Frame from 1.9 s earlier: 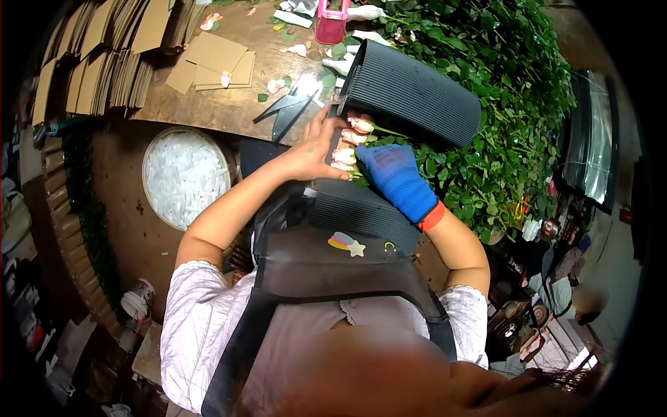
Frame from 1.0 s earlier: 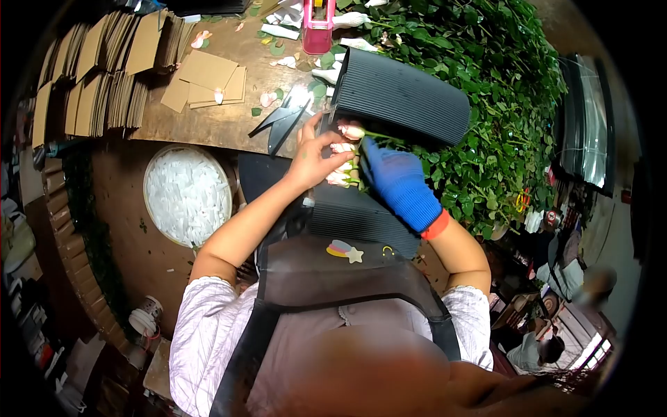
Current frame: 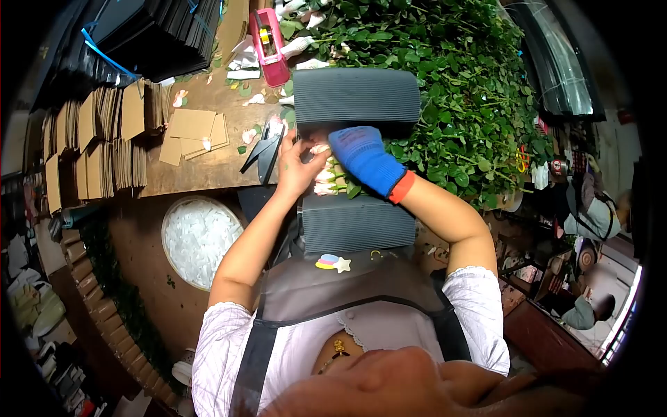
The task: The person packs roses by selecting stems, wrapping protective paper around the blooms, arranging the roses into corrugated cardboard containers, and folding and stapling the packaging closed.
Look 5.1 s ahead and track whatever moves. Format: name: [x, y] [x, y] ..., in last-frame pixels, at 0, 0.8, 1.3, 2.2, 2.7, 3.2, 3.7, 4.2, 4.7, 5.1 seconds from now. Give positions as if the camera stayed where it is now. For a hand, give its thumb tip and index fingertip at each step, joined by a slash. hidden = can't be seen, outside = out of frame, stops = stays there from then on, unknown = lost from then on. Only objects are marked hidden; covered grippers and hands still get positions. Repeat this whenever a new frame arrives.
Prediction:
black corrugated divider sheet: hidden [374, 162] [353, 200] [374, 146] [356, 202] [363, 197] stops
brown cardboard square: [191, 124] [191, 124] [191, 124] [181, 127] [275, 157] [334, 159] [345, 152] [348, 143] stops
bunch of pink roses: [328, 169] [323, 183] hidden hidden hidden hidden hidden hidden hidden hidden
leafy pink rose: hidden hidden hidden hidden hidden hidden [395, 35] [401, 154] [384, 189] [378, 189]
left hand: [326, 155]/[316, 146] [316, 150]/[311, 137] [346, 187]/[350, 150] [349, 172]/[364, 149] [349, 190]/[355, 154] [317, 171]/[320, 161] [331, 174]/[331, 166] [331, 194]/[330, 158] [330, 199]/[334, 181] [332, 198]/[334, 181]
right hand: [338, 147]/[341, 146] [431, 154]/[413, 141] [364, 183]/[360, 154] [199, 126]/[196, 102] [303, 167]/[304, 156] [345, 177]/[357, 183] [399, 40]/[397, 31] [451, 138]/[436, 124] [432, 63]/[431, 53] [421, 8]/outside

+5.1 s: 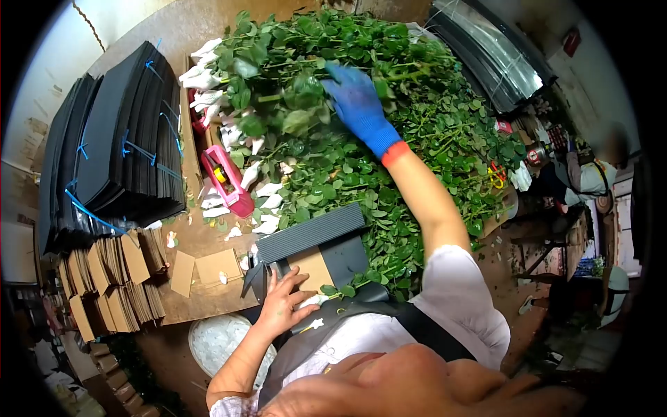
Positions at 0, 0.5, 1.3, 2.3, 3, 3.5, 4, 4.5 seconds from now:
leafy pink rose: [318, 89] [389, 256] [363, 284] hidden hidden hidden hidden hidden
leafy pink rose: hidden hidden [307, 80] [372, 256] [351, 249] stops
leafy pink rose: hidden hidden hidden [353, 155] [397, 172] [390, 222] [376, 251] [367, 239]
left hand: [317, 309]/[314, 295] [316, 309]/[301, 271] [316, 309]/[315, 285] [312, 293]/[305, 267] [309, 282]/[305, 275] [304, 281]/[297, 267] [307, 280]/[288, 257] [308, 280]/[296, 260]
right hand: [337, 98]/[324, 85] [426, 234]/[416, 226] [320, 76]/[312, 70] [380, 178]/[375, 166] [428, 183]/[418, 157] [432, 215]/[417, 204] [414, 243]/[406, 234] [408, 232]/[402, 218]

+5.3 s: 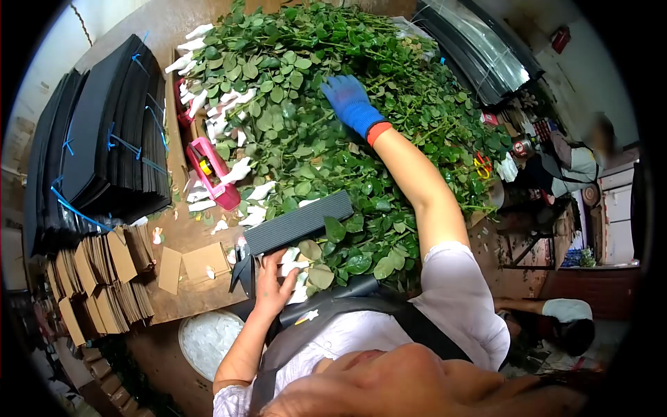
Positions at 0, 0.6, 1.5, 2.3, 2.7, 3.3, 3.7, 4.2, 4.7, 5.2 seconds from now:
leafy pink rose: [338, 241] [338, 241] [338, 241] [338, 241] [338, 241] [313, 249] [291, 268] stops
leafy pink rose: [360, 240] [360, 240] [360, 240] [360, 240] [287, 256] stops
leafy pink rose: [323, 89] [313, 106] [313, 266] [300, 247] [301, 244] [298, 249] stops
white protective bud sleeves: hidden hidden [289, 262] [244, 279] [266, 266] [262, 281] [274, 295] [277, 303] [241, 319] hidden
left hand: [297, 272]/[284, 251] [295, 272]/[283, 251] [292, 272]/[283, 251] [251, 273]/[251, 277] [260, 266]/[263, 272] [265, 274]/[269, 282] [283, 288]/[277, 293] [287, 296]/[278, 297] [235, 316]/[237, 322] [306, 298]/[275, 261]
right hand: [330, 96]/[327, 90] [358, 106]/[341, 93] [315, 272]/[312, 251] [307, 249]/[314, 240] [310, 248]/[312, 237] [314, 258]/[314, 242] [316, 272]/[317, 267] [313, 290]/[320, 279] [323, 284]/[326, 279] [317, 284]/[322, 278]

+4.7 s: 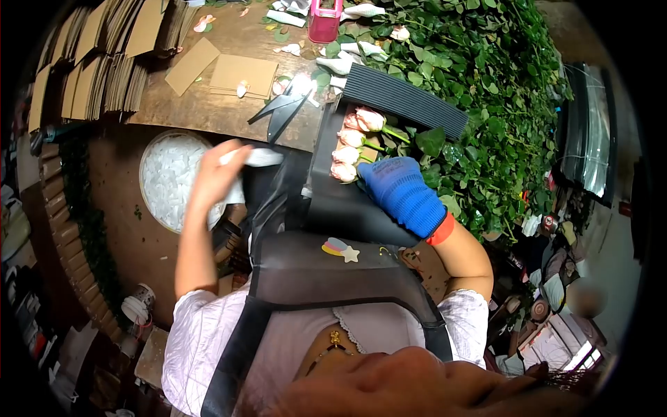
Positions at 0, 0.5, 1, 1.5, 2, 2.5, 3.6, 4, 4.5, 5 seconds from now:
black corrugated divider sheet: [346, 208] [346, 208] [346, 208] [346, 208] [346, 208] [346, 208] [346, 208] [346, 208] [346, 208] [380, 144]
leafy pink rose: [388, 128] [388, 128] [388, 128] [388, 128] [379, 121] [374, 120] [370, 118] [366, 114] [366, 114] hidden
left hand: [245, 153]/[240, 161] [342, 182]/[339, 121] [350, 171]/[349, 126] [349, 161]/[346, 130] [354, 153]/[345, 137] [352, 153]/[341, 117] [355, 136]/[346, 117] [357, 136]/[346, 117] [356, 136]/[344, 116] [336, 125]/[339, 113]
right hand: [366, 180]/[371, 177] [364, 176]/[371, 173] [363, 167]/[368, 163] [367, 155]/[374, 144] [376, 135]/[385, 125] [371, 139]/[381, 127] [371, 135]/[377, 128] [413, 192]/[416, 189] [426, 264]/[417, 253] [384, 178]/[396, 155]

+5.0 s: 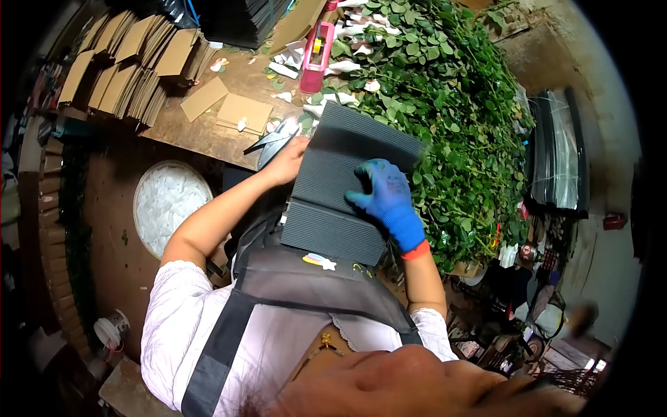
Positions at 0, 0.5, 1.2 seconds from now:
black corrugated divider sheet: [349, 172] [345, 177] [366, 185]
left hand: [314, 156]/[317, 147] [338, 192]/[353, 159] [338, 187]/[355, 158]
right hand: [351, 196]/[361, 177] [351, 202]/[360, 190] [248, 111]/[254, 102]

